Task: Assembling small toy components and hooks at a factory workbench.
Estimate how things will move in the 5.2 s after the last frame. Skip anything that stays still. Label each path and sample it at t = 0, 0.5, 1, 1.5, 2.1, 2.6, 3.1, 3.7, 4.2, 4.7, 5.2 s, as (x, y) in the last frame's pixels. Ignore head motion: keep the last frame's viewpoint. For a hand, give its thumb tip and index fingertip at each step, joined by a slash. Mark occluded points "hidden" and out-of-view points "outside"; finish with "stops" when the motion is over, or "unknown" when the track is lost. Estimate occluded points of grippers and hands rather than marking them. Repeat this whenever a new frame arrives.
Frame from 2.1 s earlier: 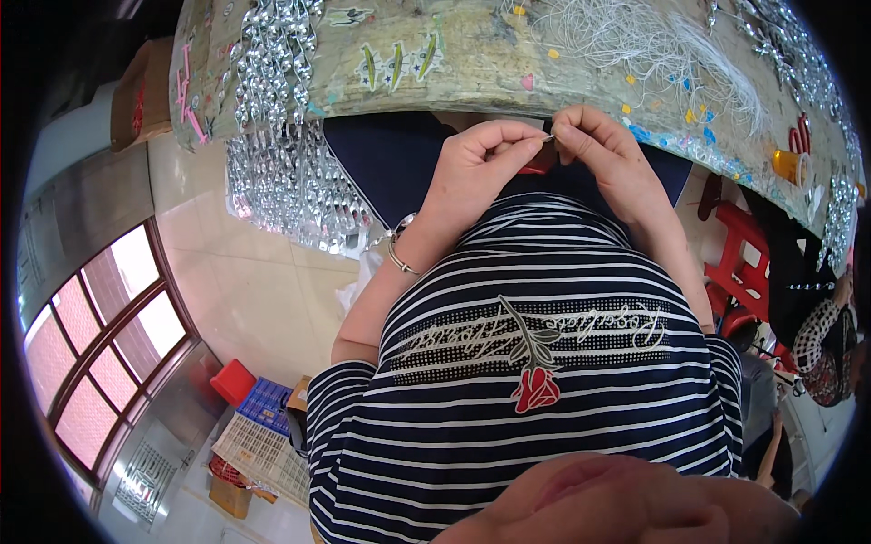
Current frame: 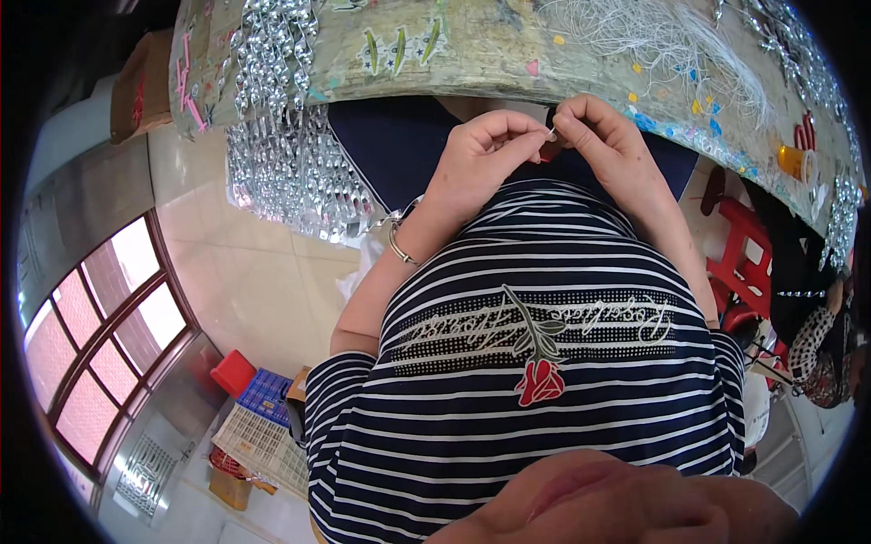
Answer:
silver twisted spiral strip: (406, 212) (410, 205) (473, 168) (320, 55) outside hidden hidden hidden hidden hidden hidden
silver twisted spiral strip: hidden outside outside outside outside outside outside (493, 20) (455, 20) (506, 107) (512, 93)
thin white string: (551, 133) (554, 139) (584, 131) hidden hidden hidden hidden hidden hidden hidden hidden
thin white string: hidden hidden hidden hidden hidden hidden hidden hidden hidden outside (633, 28)
left hand: (540, 139)/(549, 134) (532, 159)/(539, 151) (458, 196)/(456, 179) (317, 138)/(305, 122) (247, 38)/(237, 18) (255, 38)/(247, 19) (252, 39)/(245, 39) outside (460, 22)/(470, 43) (498, 130)/(505, 117) (502, 114)/(514, 119)
right hand: (562, 121)/(556, 126) (572, 121)/(566, 132) (641, 90)/(634, 98) (638, 91)/(622, 86) (654, 95)/(640, 95) (711, 6)/(726, 3) (736, 13)/(733, 6) (504, 118)/(503, 85) outside outside (648, 29)/(635, 19)

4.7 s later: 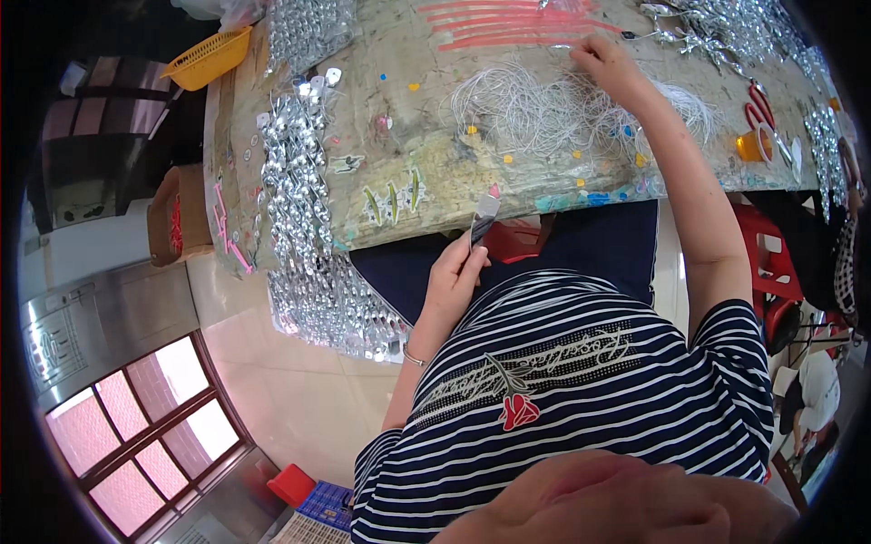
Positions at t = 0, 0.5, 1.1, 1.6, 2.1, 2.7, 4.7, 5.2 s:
silver twisted spiral strip: (478, 234) (477, 225) (476, 212) (476, 219) (464, 220) (464, 217) (470, 219) (472, 222)
thin white string: (565, 48) (555, 125) (508, 195) (507, 195) (518, 158) hidden (504, 192) (501, 192)
left hand: (481, 250)/(487, 236) (479, 238)/(491, 238) (486, 227)/(483, 200) (494, 232)/(485, 196) (483, 232)/(477, 199) (478, 234)/(472, 202) (489, 237)/(478, 206) (490, 237)/(477, 202)
right hand: (571, 55)/(578, 59) (565, 121)/(556, 114) (523, 198)/(517, 195) (526, 202)/(523, 193) (537, 168)/(533, 162) (550, 24)/(546, 24) (512, 192)/(516, 191) (507, 197)/(510, 194)

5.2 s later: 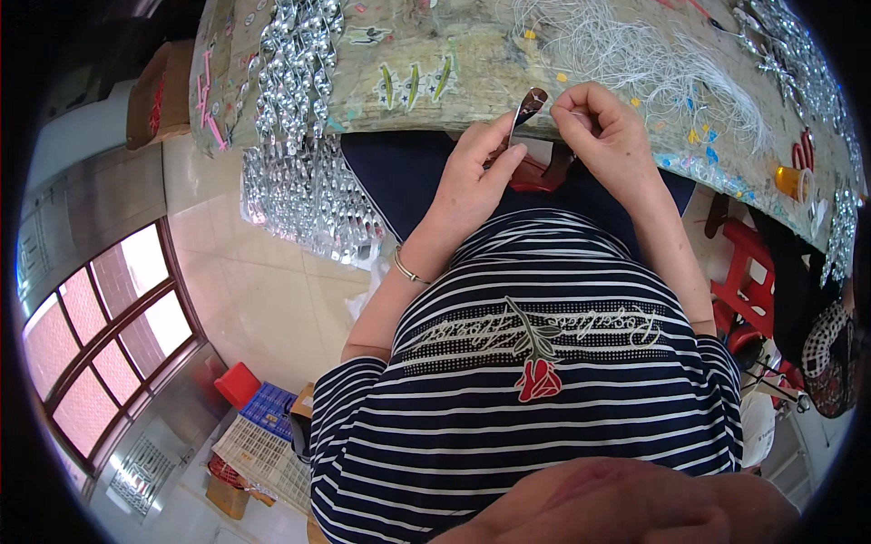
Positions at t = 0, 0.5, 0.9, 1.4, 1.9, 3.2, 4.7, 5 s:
silver twisted spiral strip: (513, 128) (520, 136) (531, 132) (531, 160) hidden (405, 234) (412, 225) (413, 227)
thin white string: (550, 107) (546, 111) (550, 111) hidden hidden (523, 152) (566, 142) (571, 144)
left hand: (519, 153)/(515, 111) (525, 157)/(529, 116) (524, 162)/(536, 114) (523, 172)/(542, 131) (513, 166)/(524, 149) (523, 170)/(528, 167) (535, 157)/(544, 157) (537, 163)/(543, 164)
right hand: (557, 115)/(559, 114) (552, 120)/(554, 117) (555, 125)/(556, 118) (556, 121)/(554, 120) (525, 154)/(522, 153) (528, 148)/(525, 148) (594, 132)/(594, 126) (603, 123)/(595, 112)

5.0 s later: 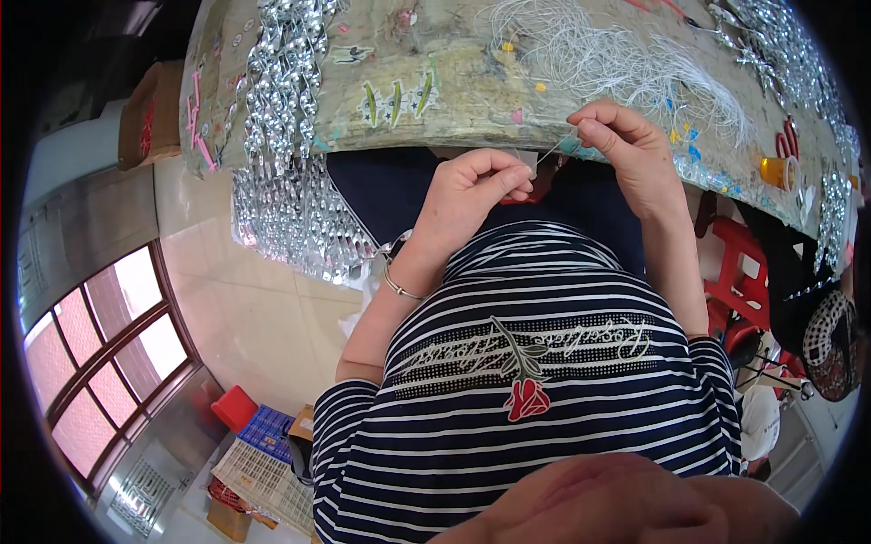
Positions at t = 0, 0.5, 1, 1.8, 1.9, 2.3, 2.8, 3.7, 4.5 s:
thin white string: (553, 150) (534, 155) (528, 163) (532, 151) (540, 150) (541, 152) (545, 161) stops
right hand: (583, 126)/(574, 116) (551, 145)/(538, 143) (540, 163)/(536, 157) (545, 149)/(539, 151) (554, 140)/(540, 146) (563, 141)/(541, 143) (560, 156)/(545, 152) (558, 152)/(551, 154) (573, 156)/(550, 153)

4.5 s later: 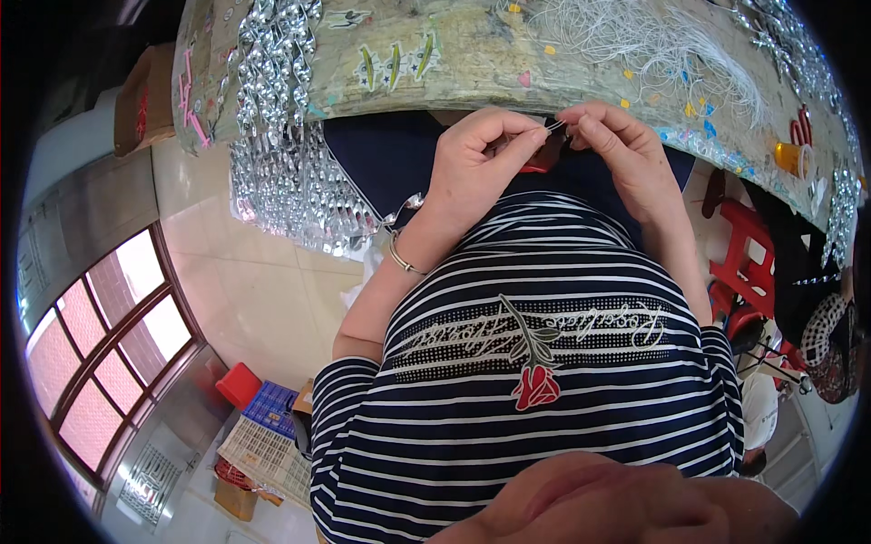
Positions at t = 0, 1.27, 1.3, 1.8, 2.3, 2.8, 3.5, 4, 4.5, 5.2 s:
silver twisted spiral strip: (412, 203) (414, 205) (413, 204) (402, 220) (413, 209) stops
right hand: (584, 124)/(559, 120) (596, 119)/(585, 130) (591, 118)/(579, 128) (552, 141)/(550, 133) (559, 128)/(561, 124) (550, 120)/(548, 120) (555, 136)/(552, 127) (557, 133)/(555, 124) (554, 128)/(550, 127) (552, 135)/(544, 130)

